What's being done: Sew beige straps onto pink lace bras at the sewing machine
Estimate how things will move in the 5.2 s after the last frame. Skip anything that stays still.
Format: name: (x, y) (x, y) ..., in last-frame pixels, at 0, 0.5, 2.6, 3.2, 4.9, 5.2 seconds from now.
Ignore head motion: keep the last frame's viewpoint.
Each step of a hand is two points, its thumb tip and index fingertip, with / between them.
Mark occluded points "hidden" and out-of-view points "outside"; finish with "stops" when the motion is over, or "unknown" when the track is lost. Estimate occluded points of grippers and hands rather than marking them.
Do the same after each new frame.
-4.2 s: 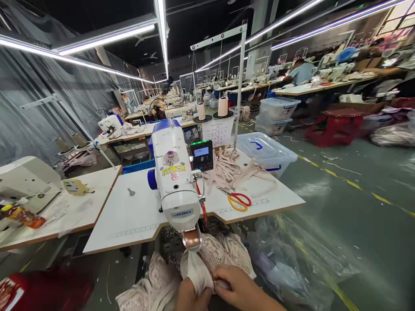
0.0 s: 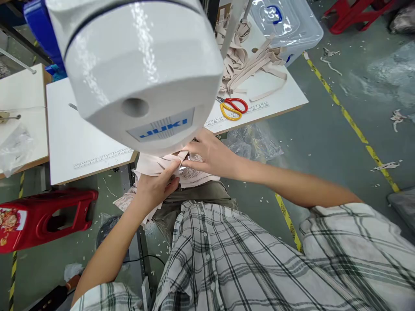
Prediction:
left hand: (174, 177)/(179, 160) (184, 175)/(182, 157) (186, 169)/(180, 150) (183, 173)/(175, 152) unknown
right hand: (182, 159)/(178, 154) (188, 156)/(181, 156) (175, 131)/(169, 122) (176, 130)/(174, 120) unknown

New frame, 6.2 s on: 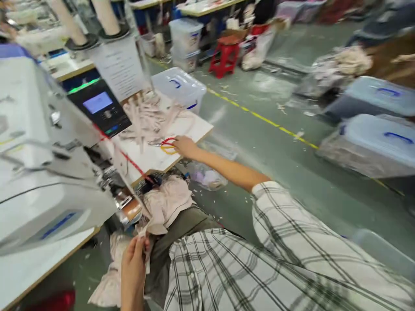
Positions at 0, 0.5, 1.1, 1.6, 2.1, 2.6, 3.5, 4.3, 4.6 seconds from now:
red and yellow scissors: hidden (178, 178) (170, 238) (172, 241) (163, 243) (166, 176) (158, 155) stops
pink lace bra piece: hidden (142, 240) (140, 240) (137, 245) (134, 244) (133, 244) (128, 255) (114, 238) (113, 238)

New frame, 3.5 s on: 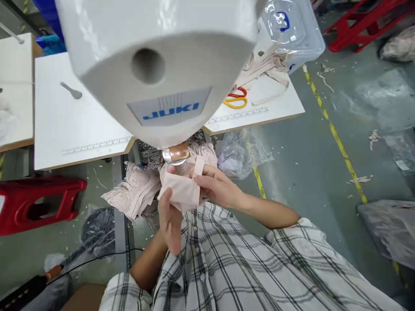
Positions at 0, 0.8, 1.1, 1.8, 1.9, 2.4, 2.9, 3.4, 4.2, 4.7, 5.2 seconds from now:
pink lace bra piece: (182, 186) (160, 162) (159, 162) (159, 162) (156, 163) (159, 162) (166, 161) (168, 159) (202, 172) (199, 175) (227, 193)
left hand: (170, 237)/(168, 184) (179, 171)/(178, 151) (178, 170)/(176, 150) (179, 170)/(177, 148) (178, 171)/(175, 149) (180, 173)/(168, 151) (187, 173)/(177, 149) (191, 175)/(182, 151) (208, 190)/(209, 183) (197, 196)/(201, 196) (164, 179)/(160, 169)
right hand: (191, 176)/(189, 181) (177, 127)/(177, 128) (175, 126)/(178, 129) (176, 125)/(177, 125) (179, 124)/(178, 124) (191, 135)/(191, 138) (193, 152)/(198, 153) (190, 158)/(195, 154) (213, 187)/(210, 189) (213, 190)/(211, 189) (317, 193)/(269, 183)

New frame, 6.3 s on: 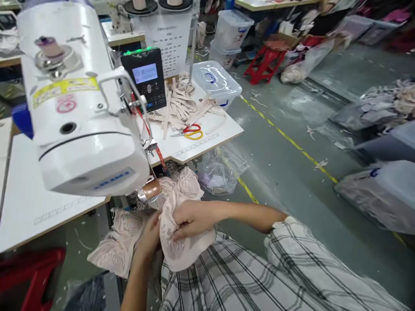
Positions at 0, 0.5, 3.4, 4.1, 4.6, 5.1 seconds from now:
pink lace bra piece: (182, 233) (187, 212) (165, 223) (157, 217) (160, 214) (160, 218)
beige strap: hidden (165, 121) hidden hidden (149, 181) hidden
left hand: (164, 220)/(163, 219) (179, 198)/(181, 205) (149, 198)/(153, 188) (147, 203)/(151, 195) (153, 200)/(157, 192) (147, 202)/(149, 192)
right hand: (173, 248)/(184, 238) (161, 127)/(167, 127) (145, 171)/(147, 171) (146, 171)/(144, 169) stops

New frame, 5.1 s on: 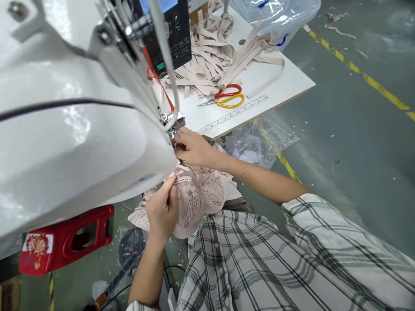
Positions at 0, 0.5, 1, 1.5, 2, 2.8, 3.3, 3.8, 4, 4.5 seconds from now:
pink lace bra piece: (188, 203) (183, 201) (184, 200) (179, 201) (182, 197) (240, 223) (205, 197) (205, 207) (206, 209) (204, 212)
beige strap: hidden hidden hidden hidden hidden (203, 174) (257, 148) (206, 193) (201, 202) (200, 193)
left hand: (173, 189)/(174, 177) (169, 185)/(172, 176) (167, 185)/(169, 178) (161, 187)/(162, 180) (165, 183)/(168, 178) (221, 203)/(225, 206) (166, 203)/(163, 201) (190, 200)/(192, 193) (200, 206)/(198, 201) (188, 209)/(190, 201)
right hand: (172, 151)/(171, 150) (172, 149)/(168, 148) (171, 150)/(167, 148) (169, 150)/(165, 149) (170, 150)/(166, 147) (196, 161)/(200, 161) (296, 109)/(302, 112) (207, 197)/(208, 190) (203, 204)/(204, 198) (203, 196)/(203, 195)

